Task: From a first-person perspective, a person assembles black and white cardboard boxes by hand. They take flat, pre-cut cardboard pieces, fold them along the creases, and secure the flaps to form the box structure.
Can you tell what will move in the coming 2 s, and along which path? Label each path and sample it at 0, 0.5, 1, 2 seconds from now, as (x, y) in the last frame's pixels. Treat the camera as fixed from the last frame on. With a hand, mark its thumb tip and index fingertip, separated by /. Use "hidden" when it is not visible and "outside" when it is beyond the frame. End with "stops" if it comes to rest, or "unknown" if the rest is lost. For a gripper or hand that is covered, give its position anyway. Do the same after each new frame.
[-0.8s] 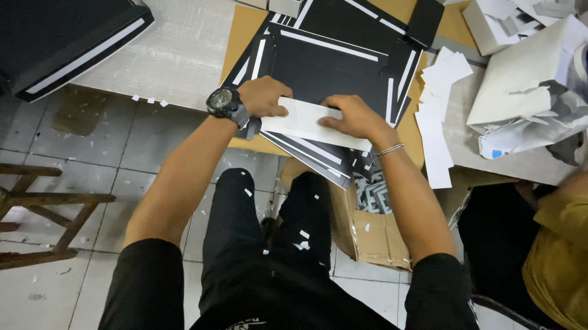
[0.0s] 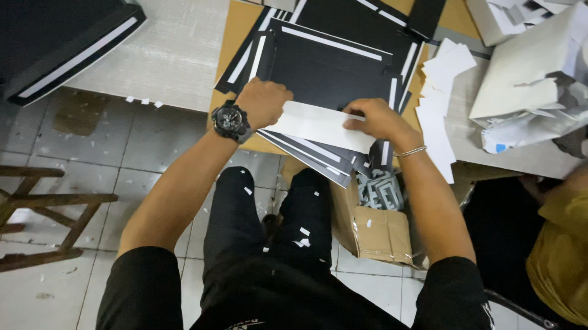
left hand: (280, 107)/(283, 103) (300, 120)/(305, 110) (287, 146)/(296, 126) (300, 152)/(304, 138)
right hand: (344, 125)/(344, 117) (345, 128)/(345, 119) (341, 153)/(340, 140) (253, 112)/(269, 101)

